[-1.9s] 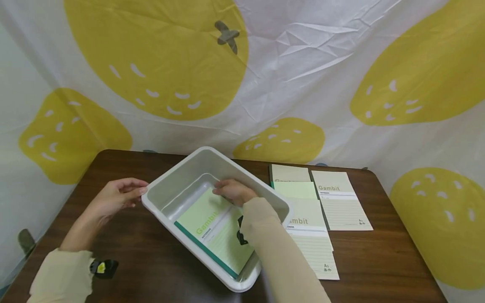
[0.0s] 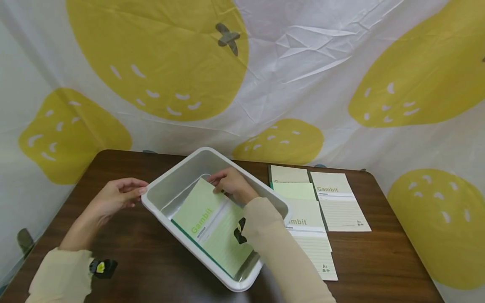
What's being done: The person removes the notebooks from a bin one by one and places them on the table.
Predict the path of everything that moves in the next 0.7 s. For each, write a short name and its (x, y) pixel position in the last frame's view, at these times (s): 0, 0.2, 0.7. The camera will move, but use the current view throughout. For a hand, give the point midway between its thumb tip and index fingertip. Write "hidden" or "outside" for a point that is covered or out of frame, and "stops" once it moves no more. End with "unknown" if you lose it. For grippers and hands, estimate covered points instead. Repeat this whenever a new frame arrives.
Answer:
light green Gambit notebook with green spine: (215, 226) (214, 224) (215, 208)
right hand: (215, 185) (217, 183) (223, 170)

